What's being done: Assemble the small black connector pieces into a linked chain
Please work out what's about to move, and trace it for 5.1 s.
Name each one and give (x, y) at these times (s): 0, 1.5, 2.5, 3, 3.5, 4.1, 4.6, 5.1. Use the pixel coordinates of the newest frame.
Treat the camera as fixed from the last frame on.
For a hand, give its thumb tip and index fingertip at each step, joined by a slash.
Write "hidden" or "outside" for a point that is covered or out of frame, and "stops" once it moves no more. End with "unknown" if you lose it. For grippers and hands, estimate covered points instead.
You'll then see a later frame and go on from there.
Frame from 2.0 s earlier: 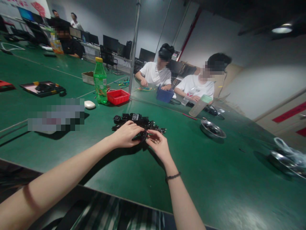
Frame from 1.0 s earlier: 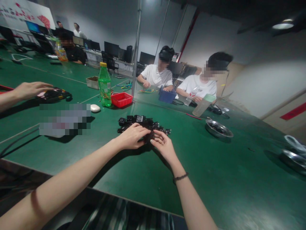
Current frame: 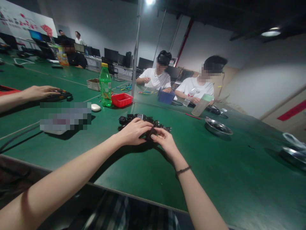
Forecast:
small black connector piece: hidden (134, 120) (130, 123) (145, 129) stops
left hand: (146, 139)/(152, 131) (131, 120)/(132, 119) (127, 127)/(128, 122) (143, 133)/(145, 127) (143, 134)/(147, 128) (142, 133)/(147, 127) (143, 135)/(147, 128) (144, 132)/(146, 125)

